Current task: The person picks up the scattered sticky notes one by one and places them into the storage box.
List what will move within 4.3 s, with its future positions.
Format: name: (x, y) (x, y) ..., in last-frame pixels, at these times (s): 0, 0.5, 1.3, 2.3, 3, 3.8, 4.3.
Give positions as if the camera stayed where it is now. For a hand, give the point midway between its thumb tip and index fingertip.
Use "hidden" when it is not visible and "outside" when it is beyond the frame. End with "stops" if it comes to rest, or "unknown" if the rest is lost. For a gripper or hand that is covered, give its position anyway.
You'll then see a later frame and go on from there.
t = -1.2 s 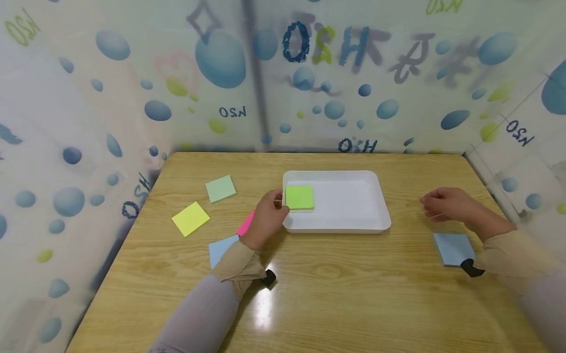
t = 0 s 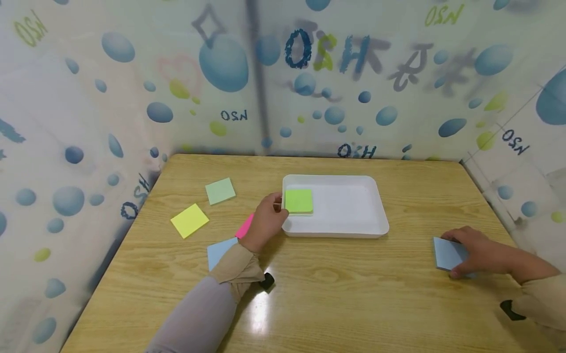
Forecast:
blue sticky note pad: (454, 256) (454, 258) (453, 255) (420, 223) (378, 200) (345, 194) (333, 201)
right hand: (442, 255) (444, 255) (441, 249) (419, 212) (382, 192) (348, 186) (338, 194)

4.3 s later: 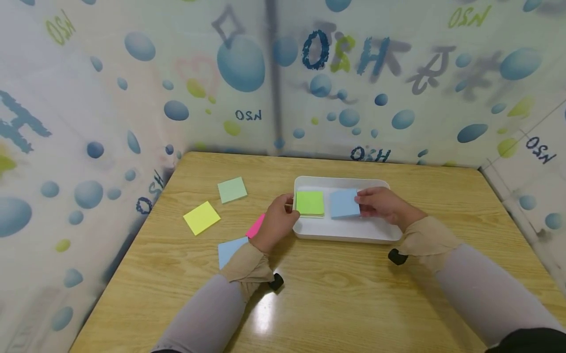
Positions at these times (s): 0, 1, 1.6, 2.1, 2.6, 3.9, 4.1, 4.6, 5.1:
left hand: (291, 203) (291, 203) (291, 203) (291, 203) (291, 203) (291, 203) (286, 196) (256, 206) (259, 233)
right hand: (350, 198) (346, 206) (350, 203) (372, 192) (391, 194) (386, 204) stops

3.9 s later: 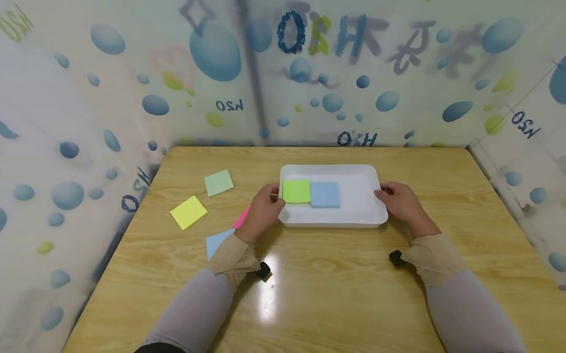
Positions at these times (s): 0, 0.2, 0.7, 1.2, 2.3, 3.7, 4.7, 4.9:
pink sticky note pad: (247, 221) (247, 221) (247, 221) (247, 221) (257, 217) (309, 188) (325, 190) (325, 191)
left hand: (277, 192) (271, 186) (242, 198) (246, 225) (247, 211) (297, 182) (312, 185) (310, 189)

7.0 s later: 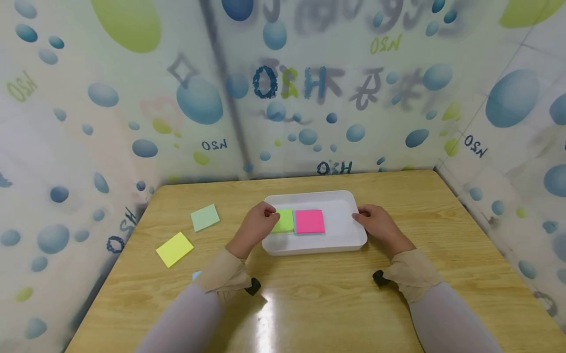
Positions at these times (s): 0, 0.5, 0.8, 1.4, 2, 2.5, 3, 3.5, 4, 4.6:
blue sticky note pad: (199, 277) (199, 277) (199, 277) (199, 277) (207, 286) (209, 287) (209, 287) (214, 286) (220, 263) (232, 231)
left hand: (272, 214) (243, 226) (226, 239) (217, 263) (207, 284) (206, 285) (208, 285) (214, 280) (214, 257) (222, 228)

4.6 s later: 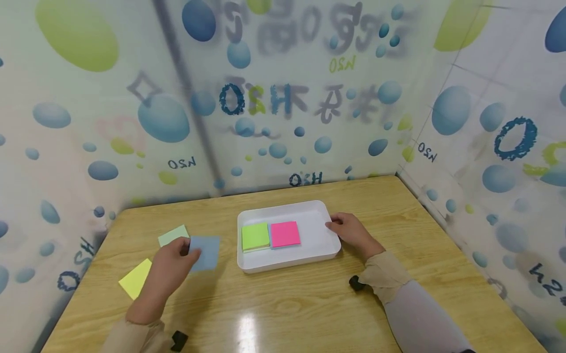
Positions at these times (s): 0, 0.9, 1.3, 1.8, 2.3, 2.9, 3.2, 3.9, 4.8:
blue sticky note pad: (203, 253) (257, 235) (276, 230) (297, 228) (306, 226) (314, 228) stops
left hand: (194, 250) (245, 232) (265, 227) (286, 225) (294, 224) (301, 228) (301, 228) (300, 226) (289, 217)

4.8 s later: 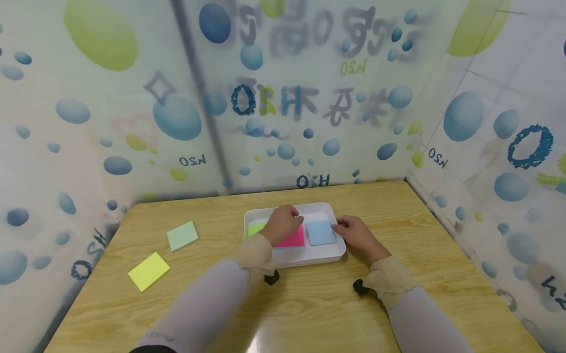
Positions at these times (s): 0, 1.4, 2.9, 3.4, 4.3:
pale green sticky note pad: (182, 236) (184, 234) (185, 241) (185, 240) (211, 224)
left hand: (295, 218) (186, 225) (187, 236) (179, 228) (201, 213)

